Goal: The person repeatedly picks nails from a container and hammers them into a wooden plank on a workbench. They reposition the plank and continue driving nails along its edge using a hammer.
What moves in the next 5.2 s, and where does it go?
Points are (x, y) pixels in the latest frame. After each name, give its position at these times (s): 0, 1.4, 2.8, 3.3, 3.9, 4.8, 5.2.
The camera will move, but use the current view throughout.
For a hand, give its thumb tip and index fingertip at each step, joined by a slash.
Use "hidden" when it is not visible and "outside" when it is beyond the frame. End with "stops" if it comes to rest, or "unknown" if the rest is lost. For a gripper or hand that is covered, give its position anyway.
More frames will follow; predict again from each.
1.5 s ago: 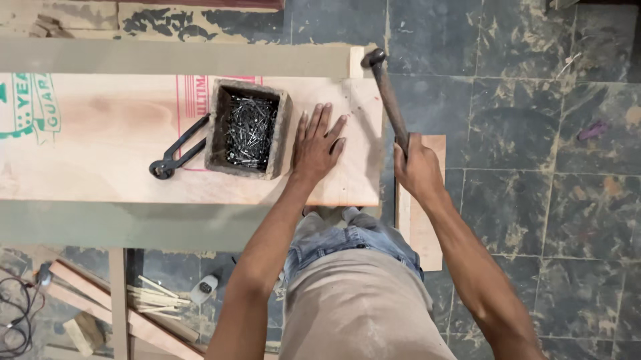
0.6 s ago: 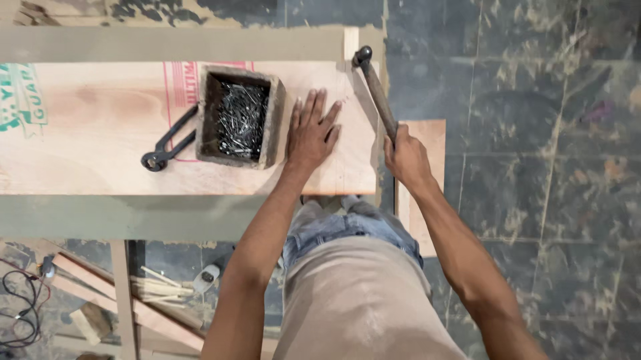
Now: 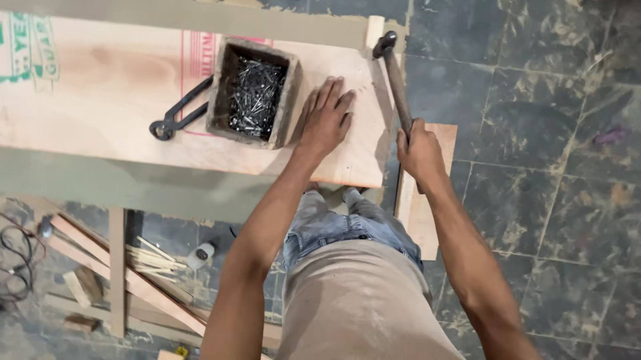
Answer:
ball-peen hammer with wooden handle: (399, 94) (377, 148) (402, 204) (386, 211) (384, 200) (378, 188) (376, 188)
left hand: (350, 113)/(352, 90) (239, 74)/(244, 71) (330, 150)/(331, 144) stops
right hand: (398, 128)/(409, 131) (355, 174)/(357, 176) (384, 230)/(386, 230) (372, 234)/(374, 238) (372, 230)/(376, 232) (377, 228)/(386, 224) (379, 232)/(392, 224)

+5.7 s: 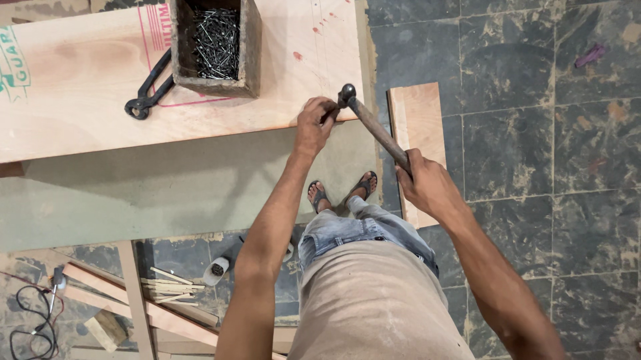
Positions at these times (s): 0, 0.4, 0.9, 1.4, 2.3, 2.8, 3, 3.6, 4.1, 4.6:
ball-peen hammer with wooden handle: (378, 131) (377, 134) (377, 135) (375, 134) (399, 124) (429, 131) (381, 136) (392, 127) (418, 132) (449, 152)
left hand: (336, 113)/(335, 108) (336, 116)/(335, 109) (337, 116)/(335, 110) (336, 120)/(336, 112) (323, 135)/(322, 114) (313, 149)/(311, 121) (312, 154)/(312, 120) (310, 151)/(313, 119) stops
right hand: (398, 168)/(409, 159) (396, 168)/(408, 160) (396, 169)/(408, 162) (393, 173)/(405, 167) (405, 167)/(414, 161) (419, 176)/(429, 161) (396, 170)/(407, 164) (408, 183)/(417, 170) (414, 185)/(423, 178) (415, 191)/(416, 188)

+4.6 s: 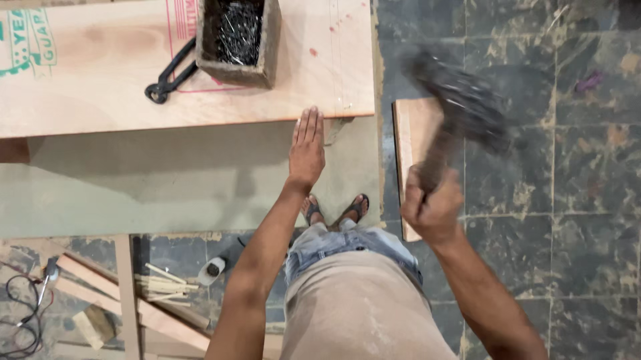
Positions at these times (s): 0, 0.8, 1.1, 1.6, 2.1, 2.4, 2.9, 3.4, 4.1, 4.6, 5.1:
ball-peen hammer with wooden handle: (446, 142) (379, 128) (391, 131) (377, 134) (373, 130) (483, 156) (442, 129) (399, 136) (383, 119) (436, 125) (422, 129)
left hand: (313, 143)/(318, 114) (313, 146)/(317, 116) (313, 143)/(318, 114) (321, 172)/(327, 146) (326, 176)/(331, 157) (317, 158)/(319, 131) (313, 150)/(313, 134) (314, 153)/(312, 142) (312, 151)/(313, 141) stops
right hand: (413, 179)/(414, 177) (389, 165)/(398, 155) (389, 166)/(398, 165) (388, 164)/(399, 159) (382, 158)/(394, 152) (411, 168)/(417, 164) (407, 165)/(414, 157) (387, 168)/(396, 163) (390, 168)/(401, 160) (403, 167)/(412, 164) (396, 165)/(406, 159)

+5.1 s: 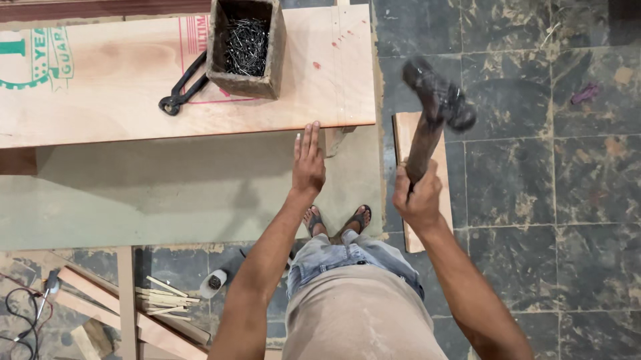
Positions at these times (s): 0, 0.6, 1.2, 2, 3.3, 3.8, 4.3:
ball-peen hammer with wooden handle: (426, 138) (373, 142) (375, 144) (410, 129) (343, 88) (343, 87) (351, 88)
left hand: (318, 157)/(318, 152) (318, 160)/(318, 154) (319, 158)/(319, 151) (320, 155)/(321, 149) (234, 63)/(238, 62) (234, 48)/(234, 46) (300, 94)/(300, 90)
right hand: (401, 172)/(410, 167) (382, 170)/(392, 163) (381, 172)/(390, 166) (397, 167)/(405, 162) (338, 106)/(335, 111) (340, 105)/(338, 111) (349, 108)/(354, 115)

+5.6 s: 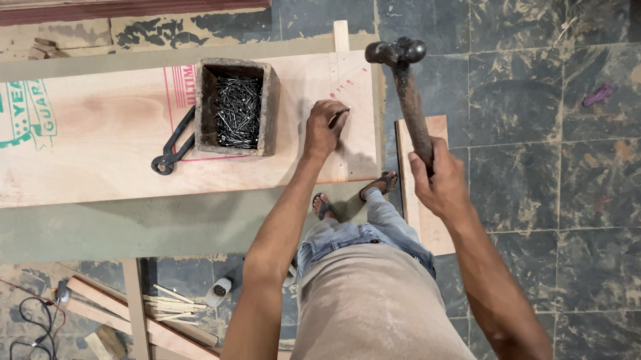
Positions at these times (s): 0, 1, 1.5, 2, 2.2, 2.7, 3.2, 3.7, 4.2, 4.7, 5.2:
ball-peen hammer with wooden handle: (411, 105) (405, 127) (418, 121) (382, 124) (390, 123) (377, 138) (377, 138) (378, 134) (377, 133) (378, 129) (417, 112)
left hand: (345, 114)/(343, 109) (345, 117)/(344, 112) (344, 119)/(344, 114) (339, 120)/(340, 111) (336, 125)/(338, 114) (328, 151)/(331, 132) (329, 156)/(330, 134) (338, 165)/(336, 140) (335, 164)/(335, 139) stops
right hand: (413, 156)/(424, 143) (411, 178)/(423, 165) (415, 171)/(427, 160) (392, 167)/(404, 163) (398, 164)/(409, 157) (391, 169)/(401, 164) (388, 173)/(400, 167) (392, 170)/(401, 160) (389, 178)/(400, 170) (394, 176)/(402, 160) (420, 173)/(430, 161)

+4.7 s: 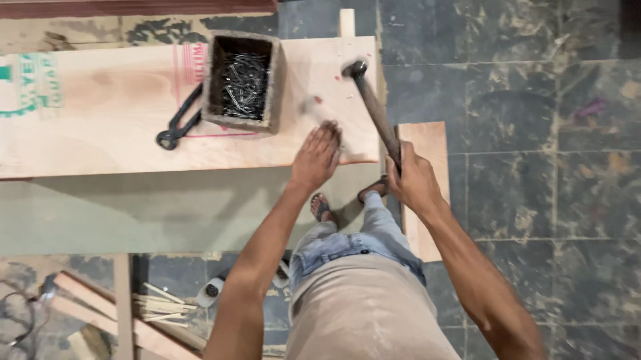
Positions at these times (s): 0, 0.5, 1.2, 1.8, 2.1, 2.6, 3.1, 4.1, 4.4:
ball-peen hammer with wooden handle: (378, 115) (414, 94) (412, 137) (386, 118) (445, 138) (384, 122) (373, 129) (348, 110) (349, 111)
left hand: (339, 150)/(339, 125) (334, 150)/(335, 125) (334, 153)/(336, 130) (334, 154)/(336, 130) (334, 154)/(335, 130) (334, 155)/(335, 131) (333, 155)/(334, 131) (238, 88)/(234, 77) (243, 83)/(239, 81)
right hand: (392, 160)/(400, 145) (416, 152)/(426, 141) (395, 161)/(401, 156) (391, 160)/(403, 154) (398, 161)/(408, 153) (387, 163)/(397, 154) (384, 164)/(396, 156) (341, 134)/(340, 138) (342, 136)/(342, 141)

